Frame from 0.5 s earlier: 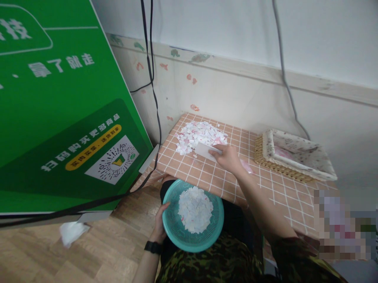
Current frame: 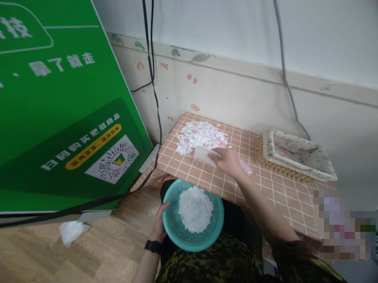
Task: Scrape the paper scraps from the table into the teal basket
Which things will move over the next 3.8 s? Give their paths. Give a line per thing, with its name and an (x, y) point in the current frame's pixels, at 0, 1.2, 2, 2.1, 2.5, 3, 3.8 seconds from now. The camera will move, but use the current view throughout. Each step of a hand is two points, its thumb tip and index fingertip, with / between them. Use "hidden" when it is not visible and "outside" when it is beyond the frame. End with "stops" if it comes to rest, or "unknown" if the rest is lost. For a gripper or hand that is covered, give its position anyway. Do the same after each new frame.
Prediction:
white scraper card: (206, 156) (198, 155) (195, 167) (204, 169) (244, 174) (274, 180) (250, 171)
right hand: (212, 154)/(211, 157) (207, 156)/(202, 156) (200, 164)/(198, 164) (209, 165)/(207, 166) (251, 171)/(249, 171) (283, 182)/(279, 181) (256, 168)/(254, 168)

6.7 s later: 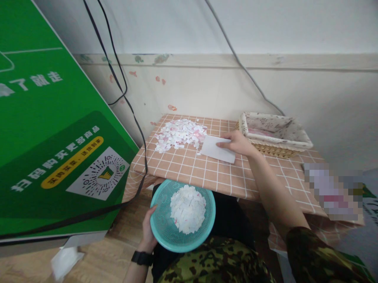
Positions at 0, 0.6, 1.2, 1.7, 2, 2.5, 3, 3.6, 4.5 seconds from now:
teal plastic basket: (182, 215) (183, 215) (193, 223) stops
white scraper card: (218, 149) (217, 149) (220, 152) (223, 150) (221, 151) (219, 151) (218, 154) (216, 156) (212, 167)
small clump of paper scraps: (198, 153) (198, 153) (198, 153) (198, 153) (198, 153) (198, 153) (198, 153) (200, 168) (197, 170)
left hand: (158, 207)/(161, 205) (159, 207)/(162, 205) (166, 209)/(170, 209) (169, 208)/(173, 207) (168, 208)/(172, 207) (168, 208)/(171, 207) (168, 207)/(171, 206) (169, 207)/(173, 206) (167, 202)/(171, 201)
right hand: (219, 144)/(220, 146) (220, 144)/(220, 146) (221, 147)/(222, 148) (223, 145)/(224, 146) (222, 147)/(222, 147) (220, 147)/(219, 147) (219, 150)/(218, 149) (217, 152)/(215, 151) (219, 171)/(214, 169)

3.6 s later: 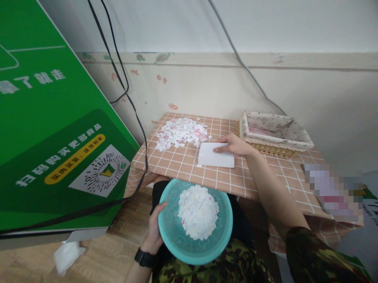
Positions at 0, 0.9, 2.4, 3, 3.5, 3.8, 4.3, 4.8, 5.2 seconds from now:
teal plastic basket: (196, 222) (193, 220) (184, 220) (183, 216) stops
white scraper card: (216, 155) (211, 166) (206, 150) (205, 144) (203, 144) (203, 143) (205, 146) (211, 146) (210, 147)
small clump of paper scraps: (200, 166) (195, 168) hidden hidden hidden hidden hidden (194, 150) (194, 150)
left hand: (169, 204)/(172, 203) (166, 200)/(171, 199) (160, 203)/(164, 202) stops
right hand: (217, 151)/(215, 150) (218, 170)/(213, 168) (213, 160)/(207, 150) (208, 143)/(204, 138) (208, 143)/(203, 140) (207, 142)/(202, 138) (207, 142)/(202, 140) (215, 143)/(210, 142) (213, 146)/(208, 143)

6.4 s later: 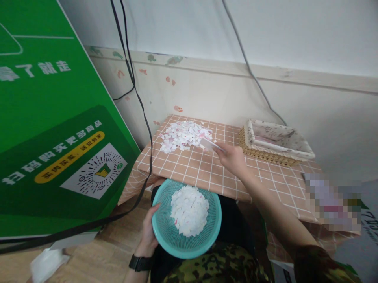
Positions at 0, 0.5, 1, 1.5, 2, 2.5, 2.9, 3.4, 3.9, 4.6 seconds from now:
white scraper card: (211, 145) (210, 144) (214, 151) (213, 152) (211, 151) (218, 155) (220, 162) (225, 162) (230, 161) (219, 170)
small clump of paper scraps: hidden hidden (201, 156) (203, 157) (203, 157) (203, 157) (205, 164) (207, 163) stops
right hand: (217, 150)/(214, 145) (216, 143)/(213, 141) (219, 151)/(214, 149) (217, 150)/(214, 149) (216, 149)/(211, 146) (225, 154)/(221, 153) (227, 160)/(222, 158) (230, 160)/(226, 157) (236, 160)/(232, 157) (227, 173)/(223, 170)

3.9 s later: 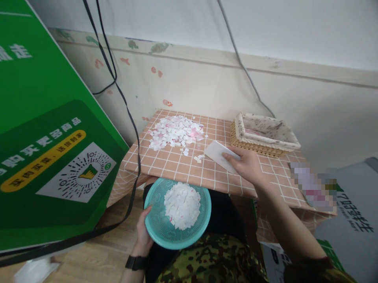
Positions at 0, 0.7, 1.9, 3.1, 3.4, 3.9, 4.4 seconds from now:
teal plastic basket: (178, 212) (178, 213) (180, 218) (185, 217) (184, 218) stops
white scraper card: (221, 156) (210, 165) (186, 175) (212, 158) (204, 166) (195, 177) (198, 148)
small clump of paper scraps: (199, 158) (199, 158) (199, 158) (199, 159) (191, 169) (188, 178) hidden
right hand: (227, 154)/(223, 151) (218, 167)/(214, 165) (195, 189)/(185, 180) (218, 163)/(212, 158) (213, 168)/(206, 164) (205, 182)/(197, 175) (204, 148)/(201, 145)

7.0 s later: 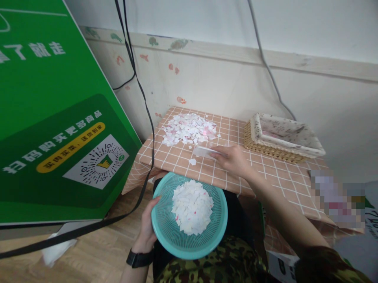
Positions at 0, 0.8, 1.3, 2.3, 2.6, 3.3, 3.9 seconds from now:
white scraper card: (206, 153) (209, 157) (213, 156) (206, 162) (203, 177) (211, 166) (219, 144)
small clump of paper scraps: (193, 162) (193, 162) (193, 162) (191, 171) (189, 183) hidden hidden
right hand: (214, 154)/(210, 152) (219, 159)/(214, 157) (219, 156)/(215, 154) (215, 167)/(208, 163) (213, 182)/(204, 177) (219, 168)/(212, 162) (225, 146)/(221, 145)

